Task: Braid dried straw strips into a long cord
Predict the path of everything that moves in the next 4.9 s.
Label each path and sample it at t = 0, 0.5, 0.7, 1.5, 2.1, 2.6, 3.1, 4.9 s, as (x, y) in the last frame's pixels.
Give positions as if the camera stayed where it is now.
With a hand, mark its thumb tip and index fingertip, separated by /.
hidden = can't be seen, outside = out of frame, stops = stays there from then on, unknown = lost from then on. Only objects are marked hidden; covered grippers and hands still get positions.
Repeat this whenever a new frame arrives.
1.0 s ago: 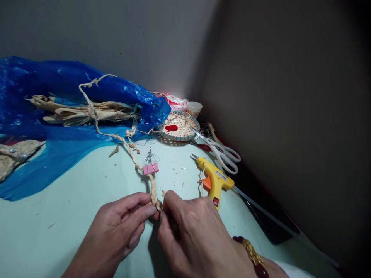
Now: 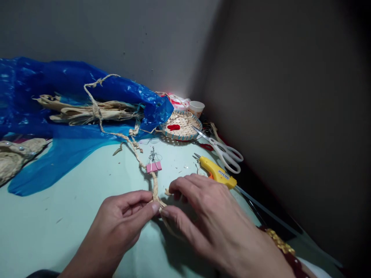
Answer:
left hand: (167, 208)/(162, 205) (163, 200)/(162, 216) (163, 201)/(164, 214) (157, 207)/(155, 212) (143, 217)/(148, 214) (143, 232)/(154, 224) (141, 211)/(146, 204) (160, 209)/(155, 215)
right hand: (167, 210)/(174, 214) (166, 238)/(163, 245) (156, 238)/(153, 251) (153, 205)/(149, 217) (155, 205)/(153, 216) (157, 207)/(151, 219) (156, 208)/(157, 212) unknown

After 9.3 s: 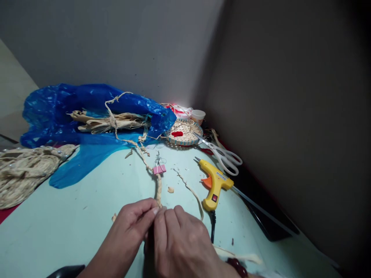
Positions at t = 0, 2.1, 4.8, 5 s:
braided straw cord: (159, 191) (151, 187) (158, 188) (154, 190)
single thin straw strip: (196, 197) (173, 191) hidden hidden
left hand: (165, 209)/(157, 227) (155, 202)/(149, 222) (164, 208)/(152, 228) (158, 205)/(149, 228)

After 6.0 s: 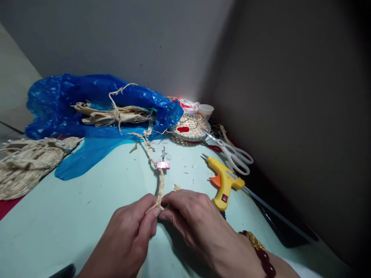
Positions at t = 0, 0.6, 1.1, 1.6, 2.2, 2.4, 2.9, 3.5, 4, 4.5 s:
braided straw cord: (161, 187) (163, 187) (160, 187) (160, 186) (160, 190) (159, 190) (158, 179) (164, 174) (151, 171) (160, 169)
left hand: (160, 206)/(155, 231) (161, 210)/(161, 219) (167, 215)/(158, 225) (160, 211)/(161, 223) (162, 217)/(154, 243) (161, 225)/(160, 246) (159, 216)/(158, 233) (160, 207)/(163, 213) (159, 209)/(167, 223) (158, 194)/(162, 192)
right hand: (161, 210)/(161, 217) (168, 209)/(169, 221) (169, 208)/(166, 221) (162, 206)/(159, 219) (167, 212)/(165, 222) (167, 215)/(159, 225) (165, 205)/(154, 207) (166, 198)/(160, 203) (166, 198)/(157, 202) (167, 192)/(167, 202)

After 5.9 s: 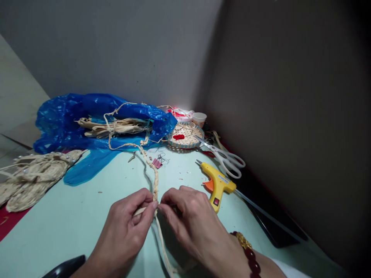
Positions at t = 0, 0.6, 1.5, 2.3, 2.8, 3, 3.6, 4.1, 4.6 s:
braided straw cord: (156, 182) (156, 180) (144, 170) (136, 146) (149, 148) (147, 150) (151, 154) (153, 155) (157, 157)
left hand: (161, 203)/(155, 216) (159, 199)/(158, 210) (140, 183)/(140, 192) (128, 153)/(127, 164) (147, 168)/(143, 180) (144, 164)/(141, 173) (148, 167)/(143, 177) (151, 167)/(147, 178) (152, 170)/(150, 182)
right hand: (164, 205)/(163, 213) (155, 226)/(148, 222) (184, 167)/(180, 171) (161, 158)/(162, 156) (162, 138)/(163, 135) (164, 150)/(165, 141) (160, 157)/(164, 166) (165, 166)/(165, 169) (159, 164)/(161, 159)

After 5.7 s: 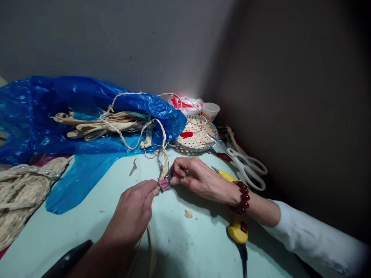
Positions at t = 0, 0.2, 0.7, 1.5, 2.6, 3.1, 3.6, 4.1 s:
braided straw cord: (166, 162) (163, 163) (154, 172) (160, 186) (159, 189) (160, 188) (159, 188) (163, 189)
left hand: (157, 186)/(161, 197) (158, 187)/(157, 201) (160, 200)/(155, 217) (175, 214)/(172, 205) (165, 215)/(169, 220) (169, 231)/(177, 230) (155, 256)/(176, 224) (182, 224)/(178, 216)
right hand: (175, 180)/(186, 177) (173, 181)/(179, 178) (181, 193)/(175, 185) (168, 208)/(164, 221) (173, 212)/(172, 216) (174, 214)/(172, 218) (175, 215)/(174, 218) (179, 210)/(174, 213)

